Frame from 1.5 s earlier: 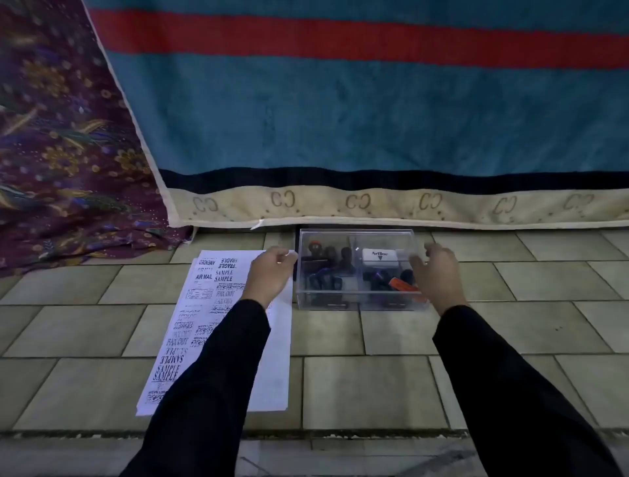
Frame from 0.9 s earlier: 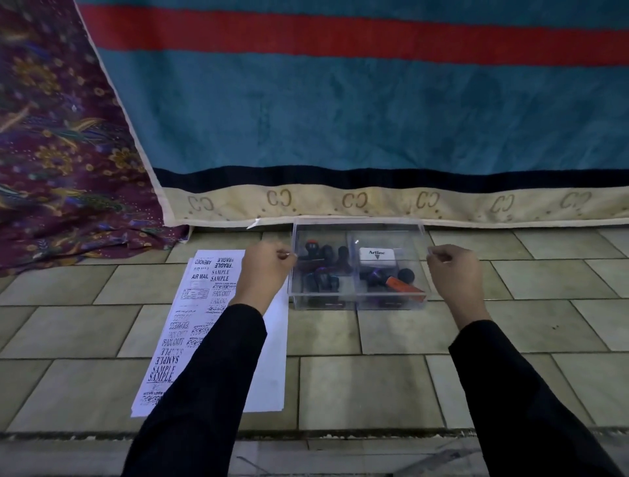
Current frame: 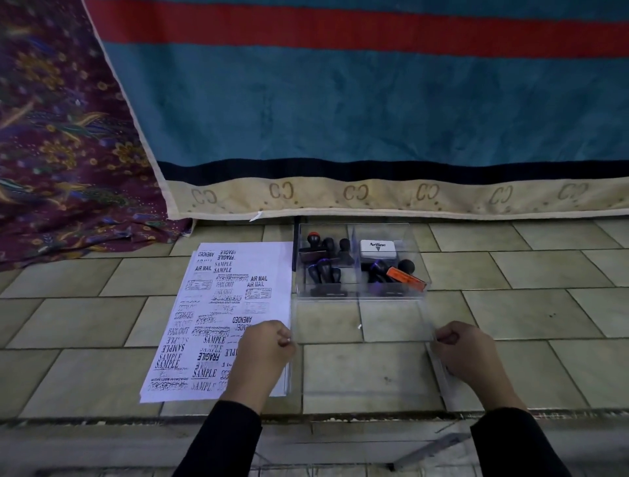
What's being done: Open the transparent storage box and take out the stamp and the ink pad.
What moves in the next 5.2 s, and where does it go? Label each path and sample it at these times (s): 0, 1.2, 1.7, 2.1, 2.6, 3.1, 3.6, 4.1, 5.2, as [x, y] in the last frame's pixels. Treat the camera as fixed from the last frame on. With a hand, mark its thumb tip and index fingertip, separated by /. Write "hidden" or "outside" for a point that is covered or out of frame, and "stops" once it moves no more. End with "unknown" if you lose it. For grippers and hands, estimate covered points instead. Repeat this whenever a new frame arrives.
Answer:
ink pad with white lid: [378, 249] [368, 247] [376, 230] [323, 327] [317, 329] [316, 330] [316, 326] [315, 331] [315, 331]
left hand: [289, 345]/[293, 342] [267, 323]/[267, 318] [267, 322]/[268, 317] [268, 322]/[268, 317] [267, 323]/[268, 317] [267, 323]/[267, 317] [267, 322]/[268, 317] [267, 322]/[269, 316] [242, 300]/[247, 292]
right hand: [432, 346]/[434, 343] [377, 245]/[379, 247] [373, 232]/[381, 218] [322, 321]/[323, 310] [316, 318]/[316, 307] [310, 337]/[307, 313] [312, 294]/[314, 291] [318, 289]/[317, 287] [323, 278]/[324, 262]

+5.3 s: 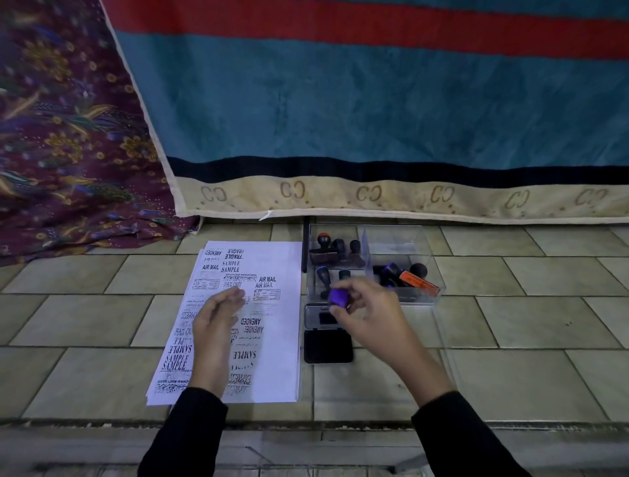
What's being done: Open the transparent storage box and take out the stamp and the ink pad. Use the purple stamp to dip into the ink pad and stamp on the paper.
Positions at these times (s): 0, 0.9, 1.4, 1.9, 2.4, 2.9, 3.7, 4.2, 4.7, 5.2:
purple-topped stamp: [338, 299] [304, 343] [259, 383] [311, 334] [327, 334] [322, 338] [262, 364] [259, 367] [260, 373] [388, 223]
left hand: [234, 298]/[238, 289] [172, 327]/[172, 323] stops
right hand: [331, 309]/[329, 288] [295, 351]/[295, 318] [252, 386]/[248, 363] [300, 339]/[303, 318] [318, 340]/[319, 322] [315, 346]/[314, 330] [254, 367]/[256, 348] [253, 373]/[255, 361] [255, 375]/[255, 364] [385, 223]/[389, 211]

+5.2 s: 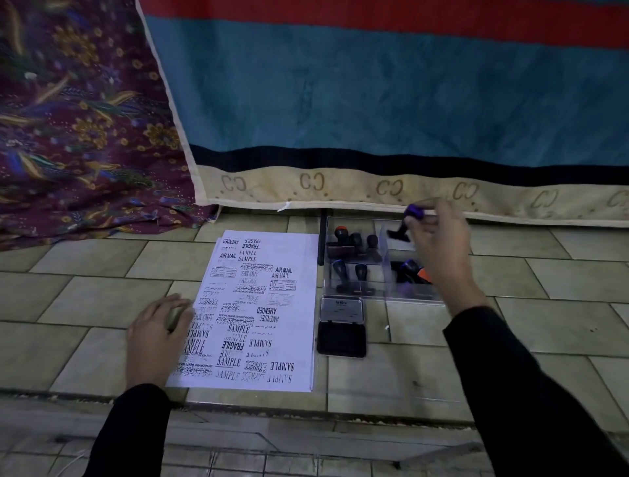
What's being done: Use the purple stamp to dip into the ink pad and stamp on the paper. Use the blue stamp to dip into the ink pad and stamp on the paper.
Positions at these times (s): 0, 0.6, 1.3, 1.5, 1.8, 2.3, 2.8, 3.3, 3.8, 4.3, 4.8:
purple-topped stamp: [411, 218] [419, 238] [416, 244] stops
blue-topped stamp: [361, 273] [361, 273] [362, 273] [362, 270] [368, 261] [348, 312] [343, 324] [286, 345] [284, 342] [347, 327] [342, 327]
right hand: [407, 218]/[412, 206] [419, 238]/[419, 237] [364, 263]/[359, 261] [363, 263]/[359, 263] [369, 258]/[365, 253] [338, 321]/[342, 306] [336, 334]/[333, 315] [281, 349]/[278, 332] [279, 345]/[278, 331] [340, 333]/[338, 321] [335, 334]/[333, 321]

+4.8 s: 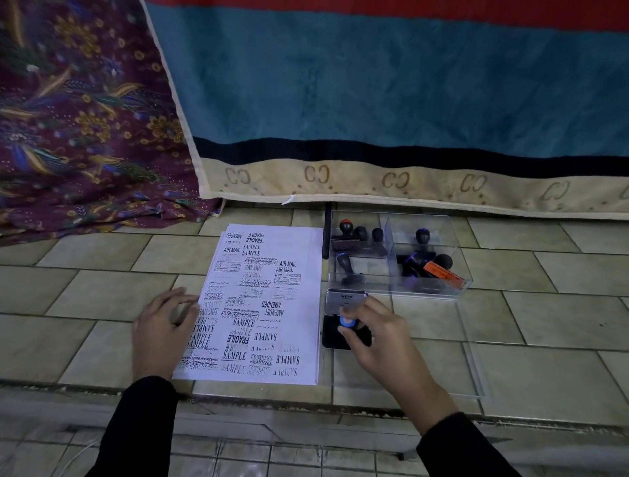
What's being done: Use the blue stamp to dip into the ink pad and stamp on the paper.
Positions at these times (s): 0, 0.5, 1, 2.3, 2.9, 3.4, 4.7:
blue-topped stamp: [348, 321] [346, 318] [292, 322] [428, 208] [407, 229] [403, 237] [403, 237]
blue-topped stamp: [344, 263] [344, 263] [344, 263] [344, 263] [344, 263] [344, 263] [346, 318]
left hand: [196, 308]/[198, 303] [194, 301]/[192, 292] [264, 308]/[271, 299] stops
right hand: [340, 327]/[339, 315] [339, 325]/[338, 312] [285, 325]/[284, 311] [424, 210]/[427, 202] [403, 231]/[408, 227] [355, 241]/[358, 243] [339, 329]/[340, 314]

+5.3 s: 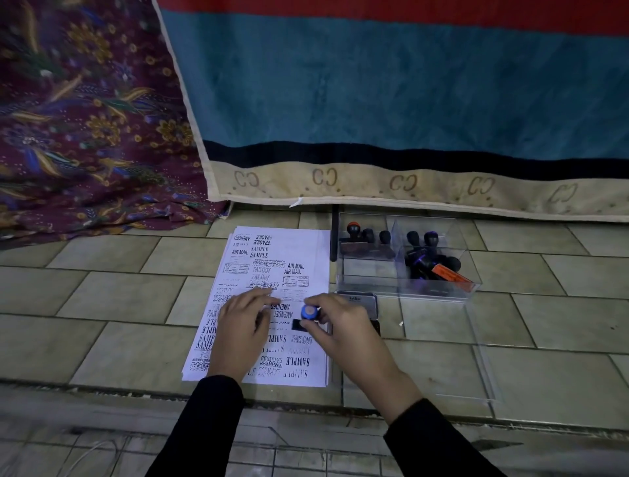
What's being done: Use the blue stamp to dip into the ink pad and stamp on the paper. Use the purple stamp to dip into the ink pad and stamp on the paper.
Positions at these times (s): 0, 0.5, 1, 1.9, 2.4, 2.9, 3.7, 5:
blue-topped stamp: [309, 315] [301, 315] [364, 315] [360, 323] [309, 304] [302, 308] [429, 220] [416, 236]
right hand: [303, 319]/[304, 301] [297, 317]/[297, 301] [356, 321]/[356, 305] [351, 330]/[356, 322] [302, 306]/[304, 294] [299, 310]/[302, 306] [427, 220]/[431, 213] [419, 256]/[427, 243]

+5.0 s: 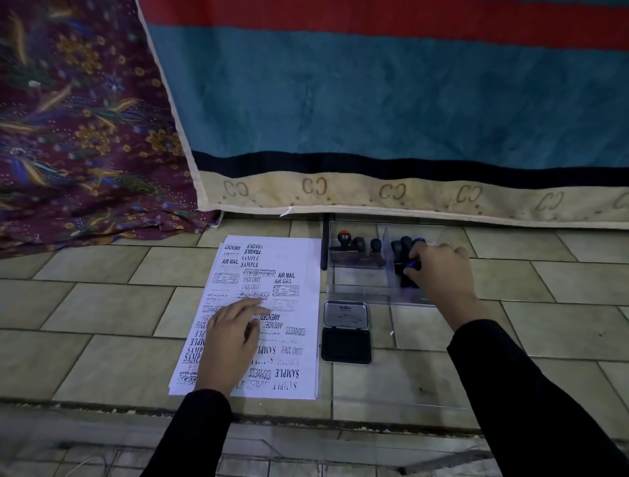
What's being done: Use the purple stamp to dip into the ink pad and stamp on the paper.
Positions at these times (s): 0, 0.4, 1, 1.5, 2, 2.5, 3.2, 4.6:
purple-topped stamp: [413, 264] [391, 256] [346, 329] [344, 329] [297, 306] [323, 293] [345, 336] [291, 307]
right hand: [408, 264]/[416, 251] [387, 258]/[391, 237] [337, 340]/[335, 322] [337, 338]/[339, 322] [294, 312]/[294, 298] [320, 298]/[329, 271] [341, 344]/[341, 328] [291, 310]/[289, 293]

